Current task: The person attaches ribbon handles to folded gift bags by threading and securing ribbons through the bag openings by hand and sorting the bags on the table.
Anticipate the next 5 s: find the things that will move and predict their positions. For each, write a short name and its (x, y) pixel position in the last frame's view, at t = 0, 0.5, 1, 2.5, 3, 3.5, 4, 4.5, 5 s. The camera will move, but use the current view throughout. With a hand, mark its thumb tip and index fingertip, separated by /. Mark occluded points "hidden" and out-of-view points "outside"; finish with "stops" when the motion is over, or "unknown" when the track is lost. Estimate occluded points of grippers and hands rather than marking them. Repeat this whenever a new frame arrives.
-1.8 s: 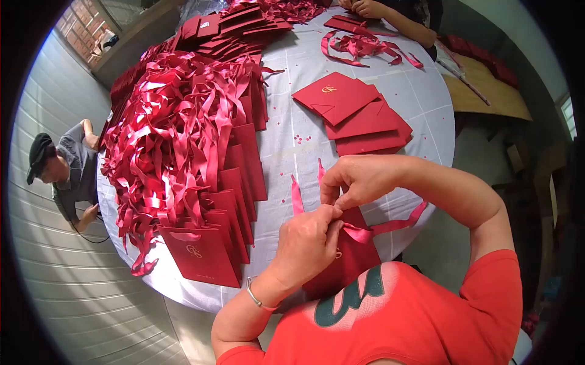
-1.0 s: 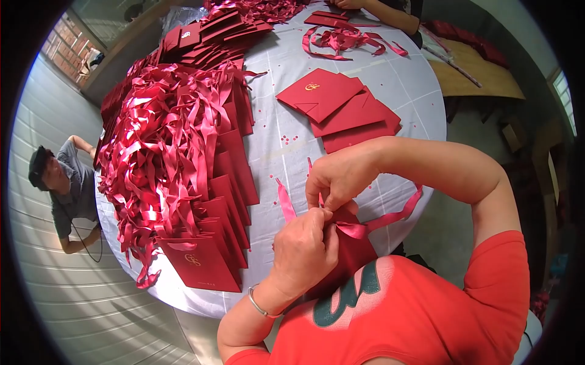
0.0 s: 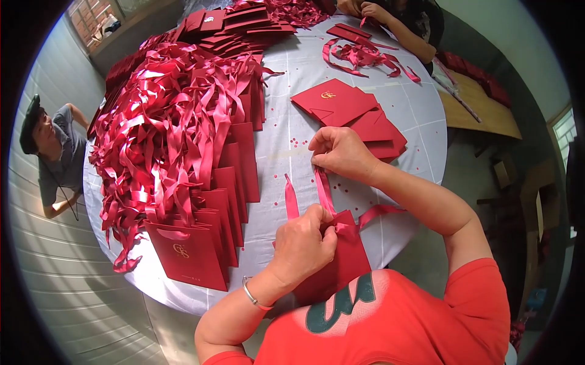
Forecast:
red gift bag with gold logo: (336, 259) (337, 258) (336, 259) (329, 260) (327, 257) (327, 256) (327, 260) (328, 256) (319, 263)
pink satin ribbon: (325, 193) (322, 189) (352, 225) (357, 237) (337, 219) (338, 221) (329, 212) (329, 207) (320, 213)
left hand: (330, 227)/(326, 219) (330, 225)/(325, 218) (326, 223)/(325, 213) (326, 221)/(326, 209) (316, 220)/(319, 205) (315, 219)/(319, 205) (296, 236)/(303, 224) (292, 233)/(302, 227) (290, 233)/(298, 227)
right hand: (315, 160)/(314, 152) (315, 155)/(316, 148) (368, 225)/(372, 215) (386, 296)/(385, 289) (338, 211)/(336, 207) (332, 210)/(332, 208) (335, 220)/(336, 214) (338, 214)/(337, 206) (315, 238)/(316, 234)

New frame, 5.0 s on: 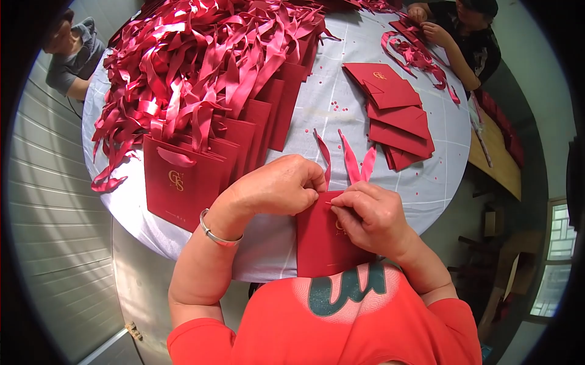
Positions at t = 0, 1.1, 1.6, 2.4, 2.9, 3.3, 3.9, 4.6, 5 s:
red gift bag with gold logo: (331, 235) (339, 238) (341, 233) (343, 233) (338, 231) (333, 231) (335, 230) (338, 229) (339, 227)
pink satin ribbon: (352, 182) (354, 154) (364, 212) (339, 207) (346, 203) (337, 201) (338, 197) (345, 197) (345, 193)
left hand: (310, 195)/(317, 191) (317, 198)/(318, 199) (328, 205)/(325, 192) (332, 214)/(330, 204) (326, 200)/(307, 188) (327, 207)/(299, 197) (321, 208)/(306, 188) (323, 208)/(311, 188) (325, 202)/(314, 184)
right hand: (337, 207)/(341, 203) (332, 209)/(338, 201) (343, 190)/(332, 182) (351, 128)/(348, 117) (392, 166)/(393, 170) (376, 192)/(376, 200) (348, 151)/(348, 144) (361, 129)/(362, 118) (370, 182)/(371, 185)

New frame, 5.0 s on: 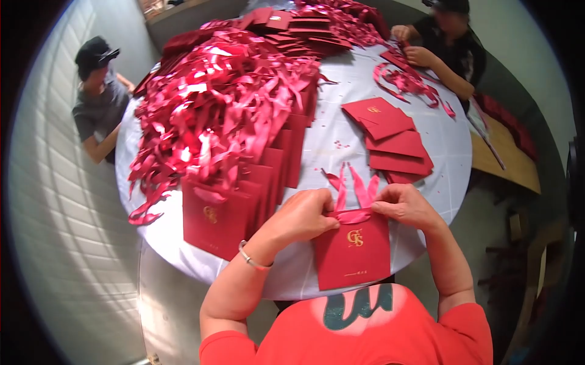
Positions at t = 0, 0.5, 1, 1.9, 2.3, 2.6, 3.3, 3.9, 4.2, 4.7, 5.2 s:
red gift bag with gold logo: (352, 246) (360, 106) (347, 74) (342, 79) stops
pink satin ribbon: (352, 216) (381, 81) (355, 56) (344, 64) stops
red gift bag with gold logo: (377, 117) (377, 117) (377, 117) (374, 119) (376, 127) (352, 185) (359, 209) (359, 214) (361, 214) (349, 233) (350, 243)
pink satin ribbon: hidden hidden hidden hidden hidden hidden (398, 92) (469, 156) (427, 197) stops
left hand: (335, 225)/(325, 211) (316, 169)/(300, 144) (332, 214)/(331, 196) (333, 215)/(335, 194) (341, 188)/(331, 168) (317, 171)/(321, 163) (344, 207)/(342, 183) (343, 205)/(345, 185) (342, 203)/(343, 179) (343, 210)/(335, 201) (356, 218)/(342, 212)
right hand: (372, 204)/(375, 207) (402, 99)/(401, 92) (366, 59)/(363, 53) (365, 145)/(378, 113) (386, 161)/(388, 116) (368, 220)/(370, 158) (419, 104)/(418, 104) (486, 161)/(493, 158) (391, 195)/(390, 180) (374, 216)/(373, 202) (365, 202)/(366, 193)

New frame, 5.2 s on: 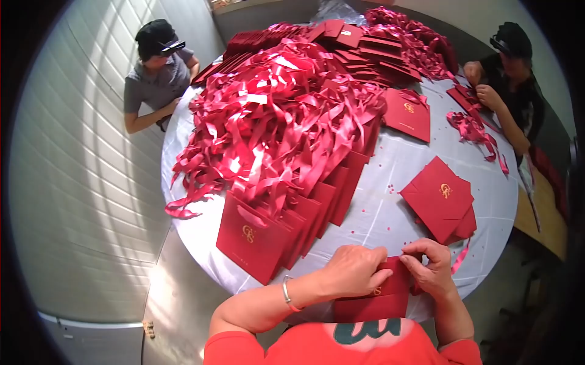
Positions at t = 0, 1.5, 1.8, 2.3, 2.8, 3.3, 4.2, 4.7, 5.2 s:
red gift bag with gold logo: (375, 292) (377, 291) (376, 294) (378, 297) (385, 300) (397, 304) (397, 302) (397, 308) (393, 305)
pink satin ribbon: (457, 263) (454, 267) (453, 268) (459, 261) (416, 285) (418, 290) (416, 293) (417, 292) (399, 277)
left hand: (388, 272)/(376, 263) (382, 265)/(387, 263) (385, 266)/(386, 263) (381, 268)/(385, 264) (391, 275)/(392, 266) (398, 284)/(400, 277) (396, 279)/(396, 273) (398, 284)/(402, 277) (395, 280)/(394, 273)
right hand: (402, 258)/(405, 250) (396, 273)/(400, 267) (394, 275)/(396, 269) (395, 268)/(397, 266) (401, 260)/(396, 252) (407, 278)/(387, 272) (404, 261)/(401, 250) (401, 267)/(395, 261) (397, 228)/(397, 214)

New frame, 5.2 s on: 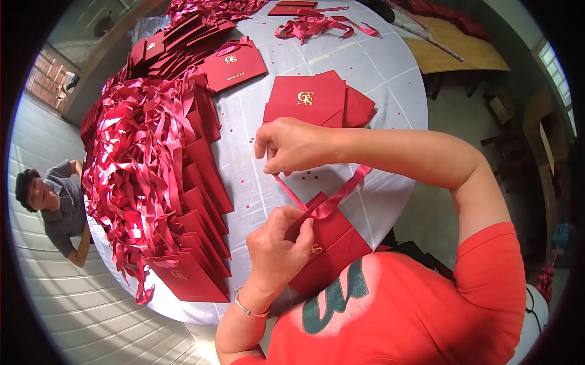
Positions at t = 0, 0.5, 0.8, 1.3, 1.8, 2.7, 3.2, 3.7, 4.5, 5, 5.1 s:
red gift bag with gold logo: (327, 245) (323, 247) (314, 252) (312, 256) (316, 250) (317, 247) (313, 248) (311, 248) (315, 249) (313, 260) (304, 257)
pink satin ribbon: (327, 206) (324, 202) (301, 212) (318, 205) (323, 206) (318, 203) (305, 220) (279, 198) (285, 208) (298, 260) (300, 266)
left hand: (308, 221)/(298, 217) (305, 215)/(298, 203) (302, 216)/(299, 206) (303, 218)/(300, 210) (304, 216)/(302, 208) (300, 214)/(297, 204) (300, 212)/(296, 211) stops
right hand: (272, 173)/(266, 160) (346, 200)/(335, 181) (300, 199)/(294, 188) (275, 189)/(270, 177) (275, 181)/(271, 169) (335, 203)/(340, 195) (335, 236)/(312, 223) (302, 219)/(296, 199) (265, 109)/(252, 124) (294, 240)/(284, 224) (305, 248)/(292, 229)

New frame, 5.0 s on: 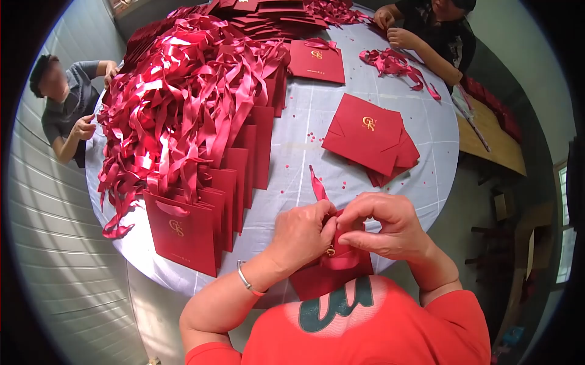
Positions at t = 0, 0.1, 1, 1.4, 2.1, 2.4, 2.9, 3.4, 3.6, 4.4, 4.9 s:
red gift bag with gold logo: (331, 265) (331, 259) (318, 254) (317, 255) (312, 257) (313, 257) (313, 259) (308, 260) (309, 259) (339, 255) (341, 254)
pink satin ribbon: (342, 257) (333, 265) (332, 225) (319, 210) (314, 207) (314, 207) (316, 207) (309, 196) (310, 194) (345, 258) (343, 261)
left hand: (335, 218)/(330, 215) (335, 217)/(330, 214) (285, 222)/(296, 217) (283, 230)/(300, 230) (283, 231)/(296, 232) (293, 234)/(298, 235) (291, 231)/(297, 232) (287, 231)/(294, 232) (288, 235)/(298, 237) (307, 249)/(309, 235) (308, 254)/(314, 239)
right hand: (344, 238)/(344, 220) (342, 250)/(343, 228) (332, 256)/(332, 251) (322, 234)/(313, 226) (312, 234)/(309, 231) (314, 236)/(312, 231) (310, 239)/(308, 236) (300, 237)/(304, 233) (298, 235)/(305, 226) (321, 225)/(302, 211) (315, 233)/(295, 220)

